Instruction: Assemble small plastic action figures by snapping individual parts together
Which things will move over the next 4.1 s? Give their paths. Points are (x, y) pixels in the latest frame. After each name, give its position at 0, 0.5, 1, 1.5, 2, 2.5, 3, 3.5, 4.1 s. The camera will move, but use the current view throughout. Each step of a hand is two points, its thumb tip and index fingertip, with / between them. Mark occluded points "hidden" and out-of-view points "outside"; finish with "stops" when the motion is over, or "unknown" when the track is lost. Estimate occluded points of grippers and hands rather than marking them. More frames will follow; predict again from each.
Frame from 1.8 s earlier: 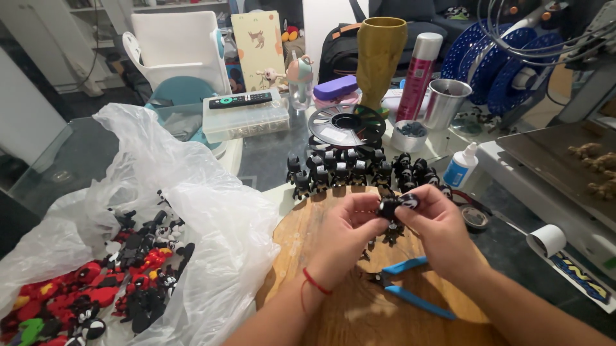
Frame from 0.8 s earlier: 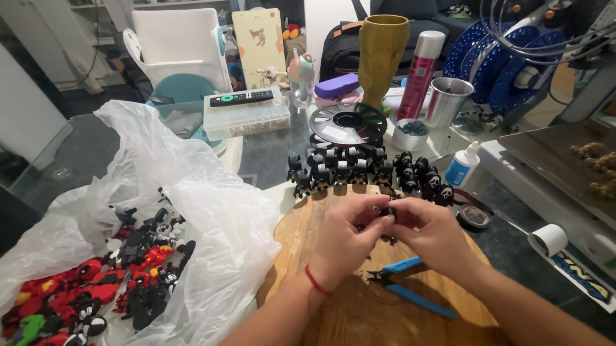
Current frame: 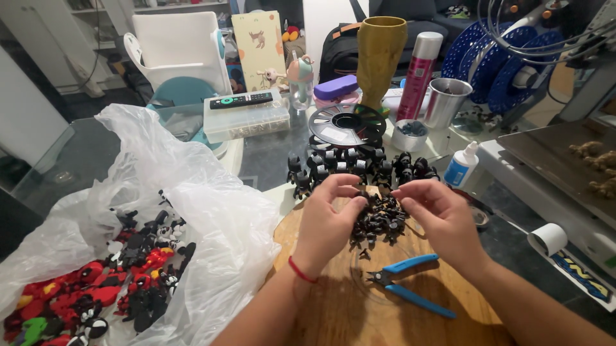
black figure with white ghost mask: (359, 200) (372, 202) (370, 201) (392, 214) (468, 182) (455, 186) (444, 187) stops
left hand: (368, 202)/(363, 179) (368, 204)/(372, 190) (366, 202)/(369, 191) (390, 216)/(390, 201) (380, 214)/(381, 211) (384, 220)/(385, 217) stops
right hand: (402, 200)/(399, 185) (466, 163)/(456, 161) (474, 157)/(466, 155) (397, 220)/(388, 205) (463, 185)/(461, 182) (453, 182)/(462, 181) (446, 180)/(456, 180) (449, 189)/(446, 179) (467, 191)/(452, 173)

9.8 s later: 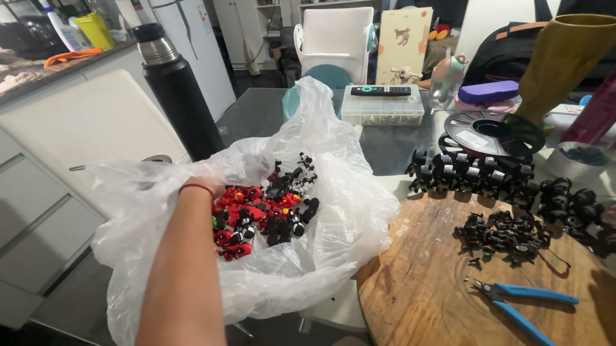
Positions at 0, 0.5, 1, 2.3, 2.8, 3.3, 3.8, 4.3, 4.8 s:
black figure with white ghost mask: hidden (314, 161) (524, 212) (537, 220) (533, 219) (533, 214) (534, 218) stops
left hand: (244, 168)/(248, 161) (327, 171)/(328, 152) (529, 218)/(517, 205) (524, 221)/(528, 222) (530, 229)/(528, 227) (522, 223)/(519, 209) (528, 225)/(521, 211) (530, 233)/(525, 210) (519, 223)/(524, 207)

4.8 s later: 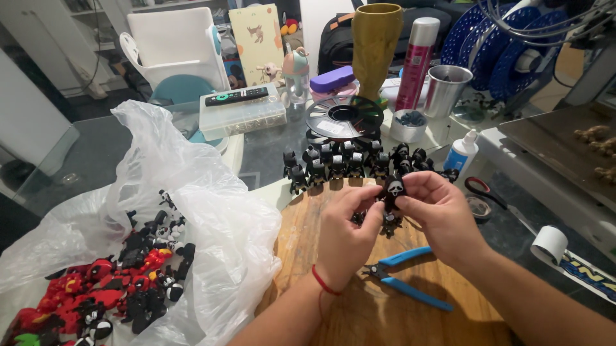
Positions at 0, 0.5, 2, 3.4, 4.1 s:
black figure with white ghost mask: (393, 192) (393, 193) (388, 197) (384, 199) (377, 199)
right hand: (397, 200)/(402, 181) (397, 199)/(404, 183) (393, 201)/(404, 186) (394, 209)/(397, 183) (390, 201)/(392, 190)

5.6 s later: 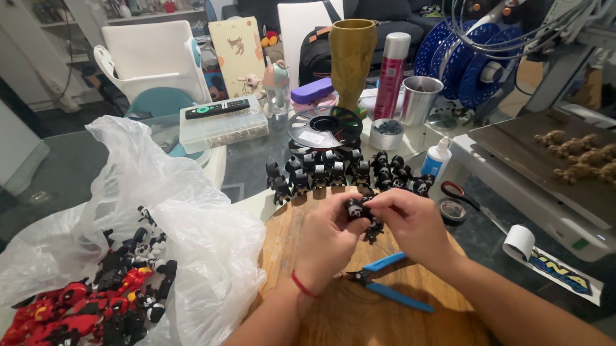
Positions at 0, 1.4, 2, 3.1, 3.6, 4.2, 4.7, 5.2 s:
left hand: (368, 225)/(361, 196) (362, 214)/(343, 186) (367, 218)/(350, 189) (347, 223)/(347, 201) unknown
right hand: (372, 206)/(368, 207) (371, 204)/(369, 202) (373, 203)/(373, 200) (387, 207)/(384, 201) (408, 211)/(391, 201) (374, 210)/(375, 205) (374, 208)/(379, 211) (377, 206)/(382, 211)

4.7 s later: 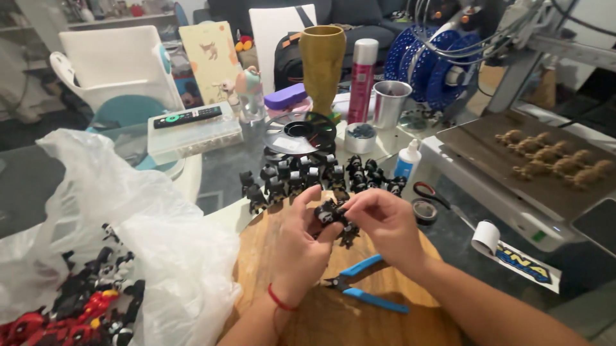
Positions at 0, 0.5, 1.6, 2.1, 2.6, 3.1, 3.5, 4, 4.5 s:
black figure with white ghost mask: (330, 213) (334, 214) (348, 204) (344, 206) (346, 203) (343, 205) stops
left hand: (339, 225)/(321, 189) (343, 227)/(321, 187) (342, 218)/(337, 205) (341, 219)/(335, 205) (329, 213)/(327, 204) (343, 219)/(334, 203) (333, 215)/(329, 201) (339, 216)/(332, 204) (339, 213)/(335, 204)
right hand: (348, 210)/(353, 213) (351, 208)/(355, 213) (353, 205)/(345, 200) (349, 208)/(340, 205) (353, 205)/(344, 202) (350, 207)/(344, 203) (350, 210)/(348, 206) (351, 209)/(349, 204) (351, 208)/(349, 212)

